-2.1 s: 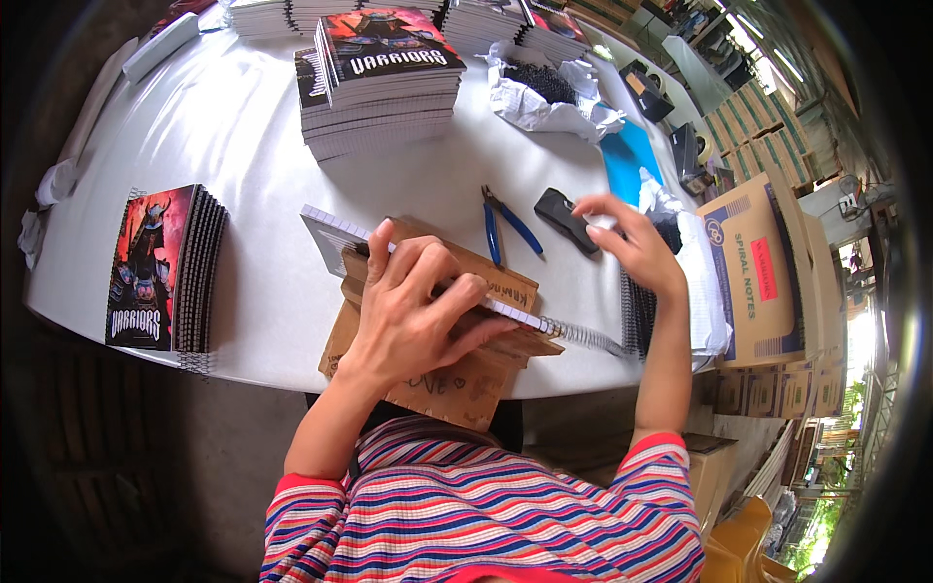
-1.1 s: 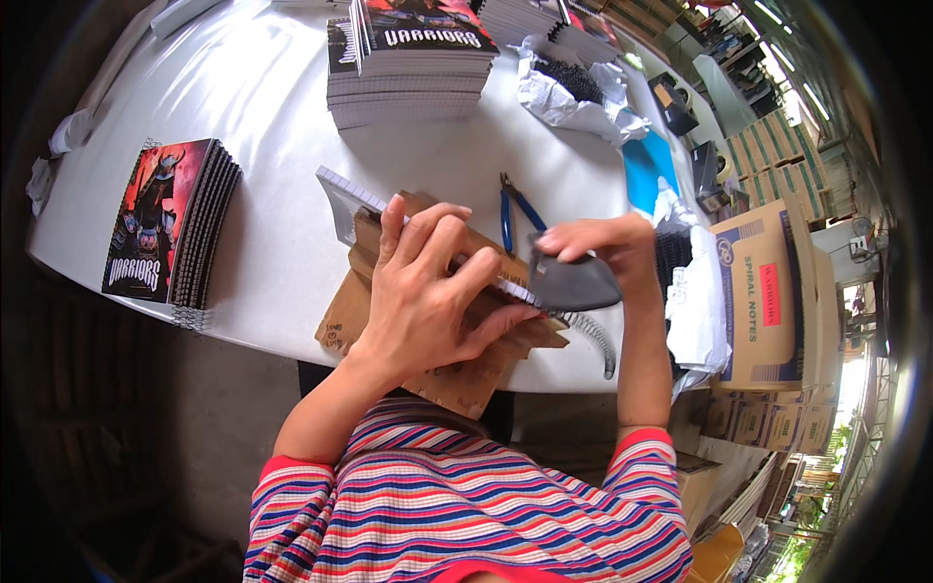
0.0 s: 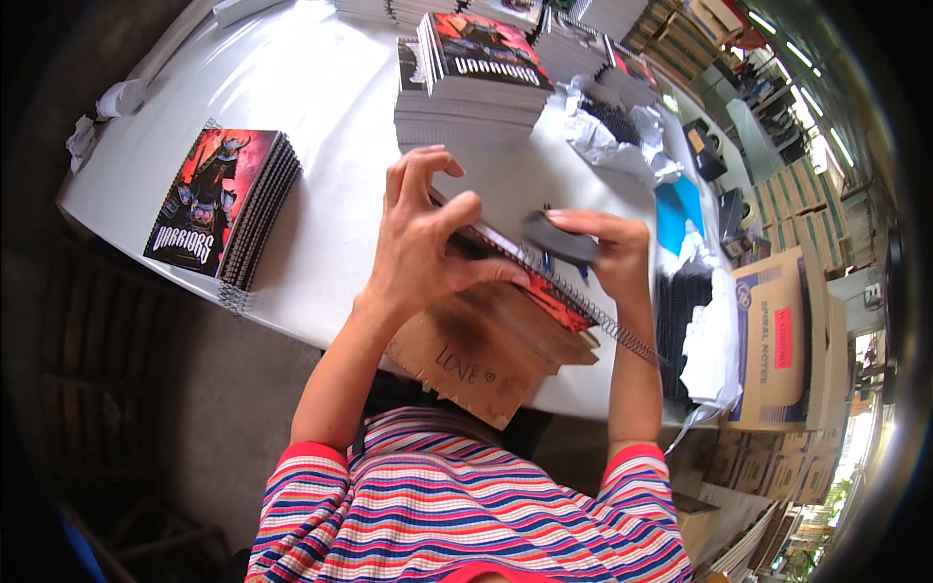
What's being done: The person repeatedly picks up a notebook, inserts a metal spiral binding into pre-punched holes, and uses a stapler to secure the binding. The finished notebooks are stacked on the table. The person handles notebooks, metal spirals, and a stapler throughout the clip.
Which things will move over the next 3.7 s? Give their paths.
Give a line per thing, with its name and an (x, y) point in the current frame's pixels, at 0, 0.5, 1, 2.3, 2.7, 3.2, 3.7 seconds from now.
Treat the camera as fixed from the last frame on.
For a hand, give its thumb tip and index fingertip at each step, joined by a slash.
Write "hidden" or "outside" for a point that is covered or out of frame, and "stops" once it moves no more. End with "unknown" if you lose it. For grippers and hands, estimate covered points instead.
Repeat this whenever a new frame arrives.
Warriors notebook: (513, 274) (505, 270) (493, 269) (514, 331) (533, 274) (513, 282) (394, 293)
metal spiral coil: (583, 302) (557, 294) (572, 307) (478, 350) (436, 271) (420, 277) (332, 302)
flat black stapler-like tool: (560, 239) (578, 237) (502, 272) (612, 250) stops
left hand: (512, 275)/(472, 221) (499, 268)/(463, 215) (486, 248)/(428, 187) (320, 144)/(374, 107) (396, 159)/(421, 170) (356, 185)/(383, 172) (244, 208)/(265, 184)
right hand: (569, 249)/(557, 239) (546, 229)/(527, 217) (531, 218)/(519, 200) (560, 250)/(507, 212) (606, 246)/(614, 215) (606, 267)/(613, 236) (553, 259)/(495, 224)

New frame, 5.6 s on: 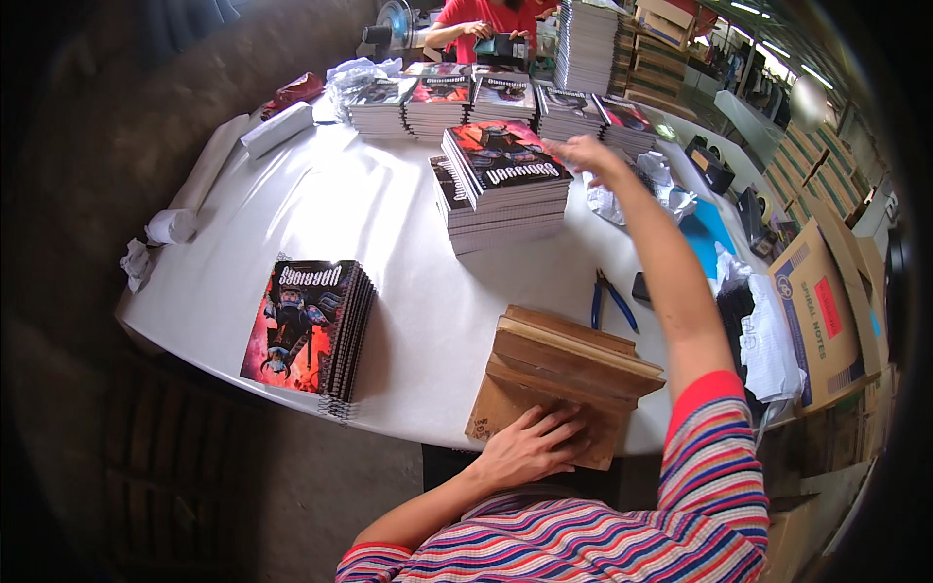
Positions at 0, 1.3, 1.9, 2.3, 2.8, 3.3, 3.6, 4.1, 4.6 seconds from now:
Warriors notebook: (506, 154) (583, 372) (572, 237) (535, 318) (554, 314) (551, 317) stops
metal spiral coil: hidden hidden hidden hidden (709, 338) (700, 324) (682, 337) stops
left hand: (572, 468)/(589, 437) (492, 396)/(490, 373) (486, 296)/(473, 267) (464, 346)/(458, 328) (648, 347)/(641, 285) (633, 332)/(635, 315) (635, 334)/(638, 316) (641, 340)/(638, 288) (618, 339)/(597, 314)
right hand: (541, 147)/(563, 151) (628, 404)/(639, 377) (657, 289)/(667, 264) (711, 273)/(710, 266) (711, 296)/(712, 277) (684, 329)/(675, 301) (659, 328)/(649, 315) (659, 328)/(651, 323) (665, 332)/(673, 312)

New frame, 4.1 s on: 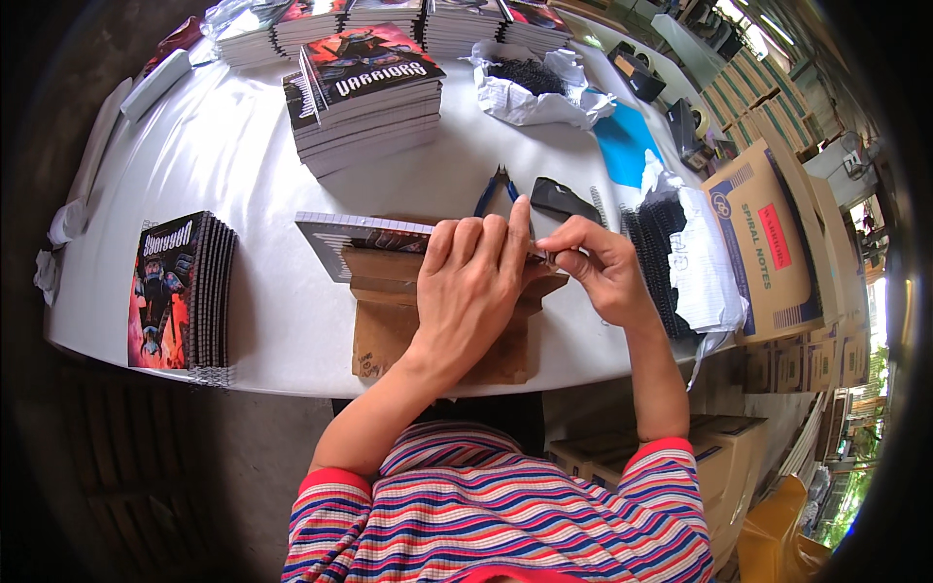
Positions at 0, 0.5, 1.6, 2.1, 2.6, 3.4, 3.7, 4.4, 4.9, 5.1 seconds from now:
Warriors notebook: (415, 242) (422, 248) (408, 273) (417, 271) (409, 271) (447, 270) (443, 267) (421, 267) (413, 261) (419, 255)
metal spiral coil: (583, 265) (595, 264) (581, 297) (577, 290) (571, 278) (536, 270) (531, 265) (463, 253) (453, 246) (444, 239)
flat black stapler-like tool: (564, 203) (564, 203) (616, 296) (609, 290) (508, 250) (565, 247) (463, 228) (402, 186) (385, 189) (556, 198)
wooden binding stand: (445, 303) (445, 309) (436, 319) (434, 327) (428, 330) (431, 341) (416, 343) stops
left hand: (534, 265)/(523, 200) (502, 266)/(469, 236) (514, 293)/(458, 270) (505, 291)/(462, 269) (498, 290)/(451, 227) (448, 284)/(385, 243) (441, 271)/(371, 238) (412, 269)/(312, 222) (362, 249)/(305, 227) (324, 197)/(308, 209)
right hand: (556, 251)/(544, 244) (563, 258)/(574, 231) (652, 270)/(612, 287) (576, 276)/(564, 269) (517, 249)/(499, 247) (499, 234)/(483, 231) (464, 221)/(430, 221) (412, 213)/(368, 200) (427, 176)/(380, 163) (580, 216)/(572, 209)

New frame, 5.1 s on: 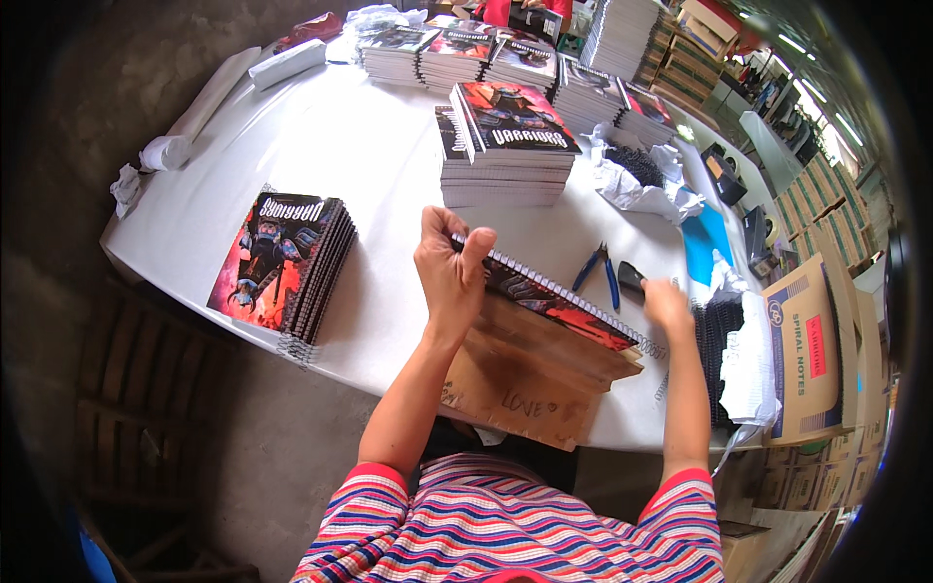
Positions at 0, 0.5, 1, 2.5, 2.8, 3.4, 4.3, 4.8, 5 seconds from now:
Warriors notebook: (542, 297) (554, 323) (540, 325) (272, 266) (260, 268) (262, 256) stops
Warriors notebook: (516, 117) (516, 117) (516, 117) (516, 117) (516, 117) (516, 117) (565, 211) (506, 356) (517, 361)
metal spiral coil: (557, 290) (478, 336) (465, 322) (305, 286) (305, 286) (301, 269) stops
left hand: (490, 227)/(455, 232) (424, 176)/(448, 177) (421, 241)/(433, 216) (204, 291)/(200, 287) (203, 292)/(209, 289) (191, 304)/(202, 290) (478, 317)/(461, 286) (441, 357)/(408, 307) (459, 368)/(441, 331)
right hand: (653, 298)/(647, 291) (610, 280)/(597, 241) (589, 313)/(590, 279) (437, 97)/(444, 79) (290, 203)/(317, 202) (316, 205)/(319, 163) (576, 340)/(618, 286) (605, 417)/(611, 384) (566, 414)/(596, 382)

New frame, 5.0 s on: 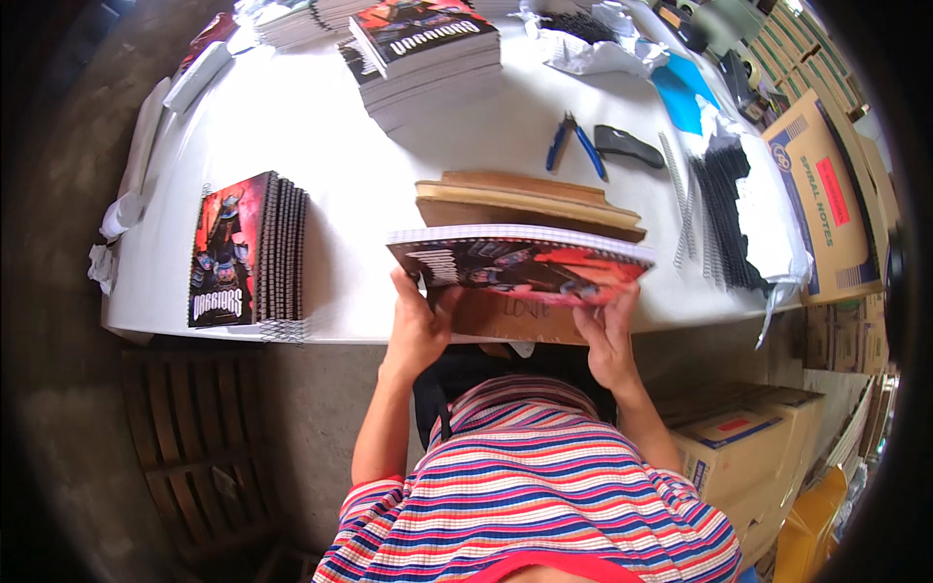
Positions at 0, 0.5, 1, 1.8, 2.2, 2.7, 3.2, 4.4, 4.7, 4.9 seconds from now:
Warriors notebook: (518, 262) (519, 124) (491, 197) (486, 195) (486, 203) (490, 202) (489, 201) (487, 231) (476, 220) (476, 219)
metal spiral coil: hidden hidden (685, 200) (733, 140) (649, 201) (648, 211) (663, 227) (656, 257) (652, 280) (656, 283)
flat black stapler-like tool: (628, 146) (628, 146) (628, 146) (628, 146) (628, 146) (628, 146) (628, 146) (686, 222) (684, 270) (687, 271)
wooden binding stand: (522, 240) (522, 240) (522, 240) (522, 240) (522, 240) (522, 240) (522, 240) (510, 273) (505, 269) (502, 268)
left hand: (453, 287)/(420, 255) (406, 204)/(391, 184) (413, 242)/(410, 224) (620, 214)/(609, 179) (614, 216)/(595, 199) (613, 216)/(593, 195) (611, 227)/(591, 185) (593, 255)/(545, 230) (590, 251)/(544, 227) (592, 250)/(551, 205)
right hand: (582, 309)/(606, 266) (638, 202)/(658, 164) (681, 135)/(683, 129) (722, 119)/(737, 87) (649, 205)/(640, 190) (648, 206)/(636, 197) (645, 217)/(635, 206) (667, 232)/(645, 222) (631, 230)/(615, 228) (626, 238)/(611, 230)

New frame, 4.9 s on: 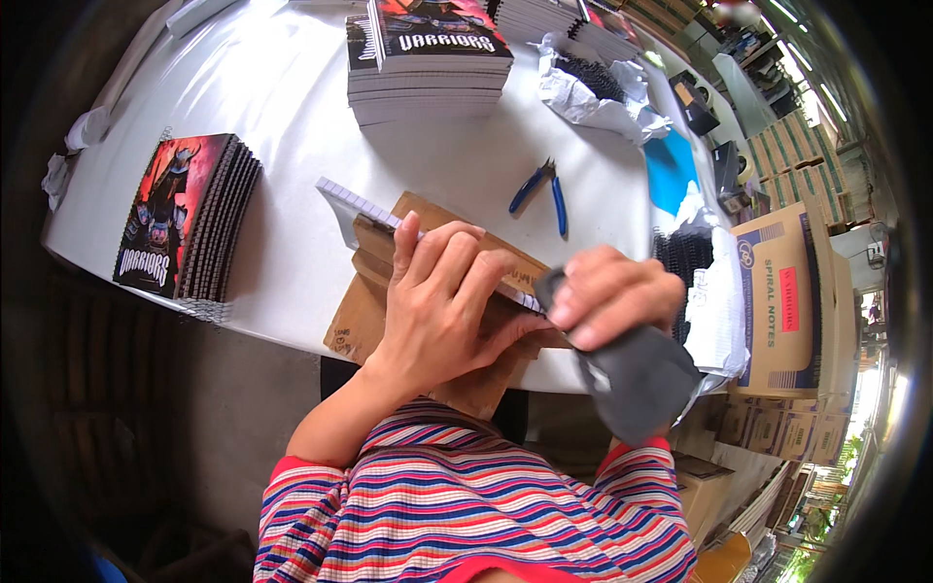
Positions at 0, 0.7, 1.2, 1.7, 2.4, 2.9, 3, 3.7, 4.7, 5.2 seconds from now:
Warriors notebook: (423, 251) (455, 262) (460, 261) (451, 260) (445, 255) (460, 280) (484, 248) (400, 277) (121, 225) (185, 217)
metal spiral coil: (590, 364) (579, 314) (548, 279) (519, 273) (470, 246) (396, 310) (371, 268) (331, 282) (163, 257) (238, 231)
flat black stapler-like tool: (627, 367) (547, 285) (489, 205) (507, 212) (554, 155) (553, 178) (553, 184) (549, 243) stops
wooden binding stand: (437, 313) (440, 340) (390, 358) stops
left hand: (535, 318)/(505, 264) (487, 286)/(435, 217) (477, 273)/(414, 217) (451, 253)/(352, 178) (390, 187)/(350, 184) (230, 107)/(306, 92) (295, 109)/(337, 114) (268, 202)/(282, 170) (91, 251)/(93, 239) (121, 249)/(121, 243)
right hand: (574, 320)/(561, 309) (516, 268)/(498, 252) (490, 205)/(471, 191) (478, 195)/(436, 179) (585, 172)/(571, 147) (529, 237)/(509, 188) (548, 230)/(555, 172) (503, 277)/(479, 244) (152, 65)/(162, 33) (226, 144)/(239, 122)

